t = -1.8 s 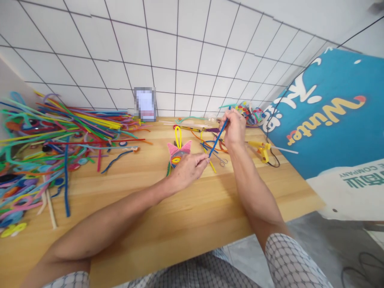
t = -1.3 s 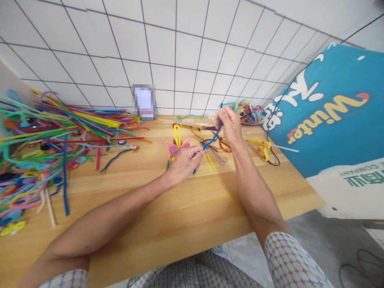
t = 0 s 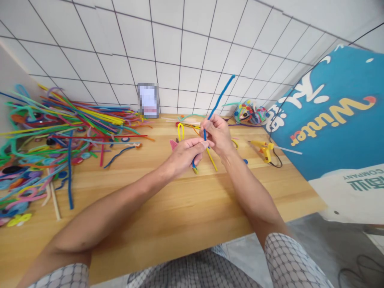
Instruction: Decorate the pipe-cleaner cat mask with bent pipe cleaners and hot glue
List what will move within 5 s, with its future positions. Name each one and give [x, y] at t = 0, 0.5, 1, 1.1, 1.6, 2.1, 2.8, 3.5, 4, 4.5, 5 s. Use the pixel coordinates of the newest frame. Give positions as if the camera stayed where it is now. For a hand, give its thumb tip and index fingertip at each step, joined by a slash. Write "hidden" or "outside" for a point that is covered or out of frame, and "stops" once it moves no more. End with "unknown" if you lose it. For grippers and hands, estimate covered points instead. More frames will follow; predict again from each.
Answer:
long blue pipe cleaner: [209, 118] [211, 127] [207, 116] [208, 117] [208, 112] [224, 107] [229, 105] [182, 109] [242, 100] [219, 83] [217, 81]
left hand: [211, 143]/[213, 149] [211, 149]/[212, 158] [209, 144]/[211, 153] [209, 146]/[210, 155] [205, 142]/[200, 154] [210, 145]/[206, 146] [215, 147]/[206, 152] [207, 143]/[201, 144] [198, 127]/[192, 130] [205, 131]/[198, 137] [215, 149]/[204, 156]
right hand: [202, 120]/[206, 126] [213, 108]/[215, 122] [204, 122]/[204, 131] [205, 122]/[206, 130] [204, 116]/[208, 126] [220, 105]/[220, 116] [226, 102]/[226, 116] [201, 127]/[204, 131] [208, 115]/[207, 124] [203, 118]/[202, 124] [206, 106]/[204, 125]

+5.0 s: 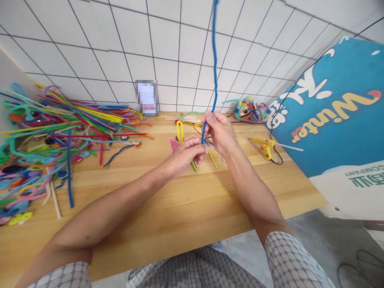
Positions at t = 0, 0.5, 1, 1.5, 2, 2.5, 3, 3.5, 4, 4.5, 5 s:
long blue pipe cleaner: [215, 76] [237, 78] [219, 80] [215, 81] [193, 91] [208, 86] [218, 109] [217, 109] [227, 117] [222, 159] [223, 162]
left hand: [215, 146]/[204, 153] [202, 130]/[197, 134] [213, 156]/[203, 159] [214, 156]/[201, 160] [218, 167]/[206, 169] [212, 141]/[213, 153] [216, 146]/[216, 155] [214, 148]/[212, 155] [221, 156]/[215, 163] [208, 188]/[199, 196] [207, 195]/[199, 205]
right hand: [205, 102]/[203, 122] [215, 95]/[210, 117] [213, 103]/[208, 123] [207, 104]/[206, 125] [195, 113]/[200, 133] [204, 104]/[206, 128] [207, 102]/[205, 127] [206, 109]/[218, 132] [215, 110]/[218, 129] [217, 145]/[223, 157] [221, 143]/[226, 157]

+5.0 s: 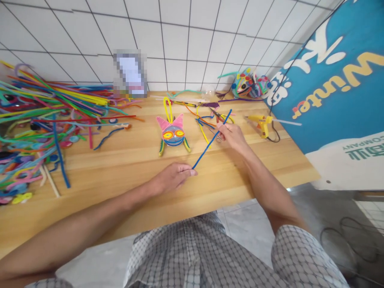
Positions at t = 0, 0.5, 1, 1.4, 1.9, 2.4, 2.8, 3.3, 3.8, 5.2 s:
long blue pipe cleaner: [213, 139] [213, 146] [203, 139] [208, 144] [136, 77] [137, 111] stops
short blue pipe cleaner piece: hidden hidden [241, 137] [241, 137] [235, 129] [208, 121] [176, 126] [175, 130] [177, 132] [178, 133]
left hand: [198, 173]/[191, 182] [196, 179]/[186, 190] [189, 176]/[180, 183] [186, 167]/[185, 175] [134, 121]/[135, 127] [145, 126]/[146, 126] [183, 130]/[178, 135] [179, 130]/[177, 136] [182, 135]/[178, 137] [183, 136]/[177, 138]
right hand: [214, 121]/[220, 136] [217, 124]/[224, 137] [241, 126]/[243, 132] [242, 140]/[242, 139] [233, 132]/[234, 132] [208, 124]/[208, 126] [176, 131]/[179, 125] [173, 129]/[177, 127] [175, 134]/[178, 131] [178, 135]/[181, 131]

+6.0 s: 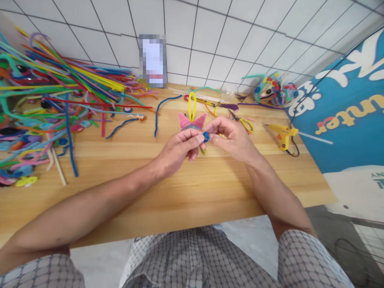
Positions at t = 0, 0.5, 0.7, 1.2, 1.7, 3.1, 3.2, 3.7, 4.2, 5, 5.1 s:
left hand: [212, 137]/[202, 142] [211, 140]/[203, 137] [210, 138]/[203, 138] [208, 140]/[196, 141] [205, 142]/[194, 140] [203, 141]/[197, 139] [203, 144]/[199, 140] [206, 141]/[198, 144] [212, 152]/[198, 151] [212, 143]/[198, 146] [213, 145]/[198, 146]
right hand: [203, 137]/[205, 135] [203, 136]/[201, 133] [202, 135]/[201, 132] [200, 139]/[200, 135] [198, 142]/[198, 138] [211, 138]/[214, 134] [210, 139]/[212, 135] [206, 142]/[204, 141] [206, 140]/[205, 139] [203, 138]/[199, 137] [202, 139]/[200, 138]

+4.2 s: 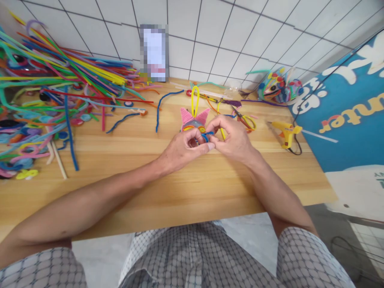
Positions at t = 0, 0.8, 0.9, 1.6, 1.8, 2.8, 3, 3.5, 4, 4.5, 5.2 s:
short blue pipe cleaner piece: [206, 136] [205, 131] [205, 133] [215, 145] [213, 143] [214, 142] [212, 144] [212, 142] [213, 148] [212, 151] [207, 152]
left hand: [215, 148]/[200, 147] [216, 139]/[201, 142] [216, 141]/[201, 142] [222, 148]/[199, 158] [219, 148]/[198, 161] [213, 155]/[201, 166] [213, 156]/[207, 160] [218, 147]/[209, 151] [217, 149]/[207, 157] [214, 149]/[202, 159] [215, 151]/[206, 155]
right hand: [209, 136]/[208, 135] [206, 134]/[202, 133] [205, 135]/[202, 134] [222, 139]/[217, 142] [217, 142]/[216, 141] [223, 140]/[219, 139] [218, 144]/[213, 143] [214, 147]/[212, 143] [210, 153]/[207, 150] [213, 156]/[216, 157] [209, 149]/[212, 147]

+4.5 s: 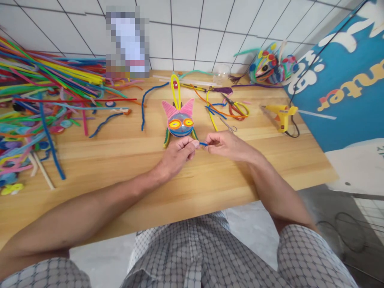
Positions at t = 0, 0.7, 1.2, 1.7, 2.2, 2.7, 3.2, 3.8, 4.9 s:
short blue pipe cleaner piece: [202, 144] [195, 145] [196, 140] [200, 145] [197, 141] [200, 146] [198, 141] [205, 150] [195, 153]
left hand: [202, 141]/[192, 153] [203, 143]/[196, 148] [199, 136]/[190, 144] [200, 140]/[191, 148] [204, 142]/[195, 148] [204, 144]/[200, 153] [201, 139]/[194, 149] [204, 148]/[194, 161] [208, 134]/[201, 151]
right hand: [204, 149]/[207, 150] [197, 142]/[201, 139] [204, 141]/[206, 133] [208, 149]/[208, 150] [200, 139]/[206, 139] [203, 148]/[207, 150] [198, 143]/[203, 143] [206, 158]/[215, 160] [200, 143]/[206, 145]

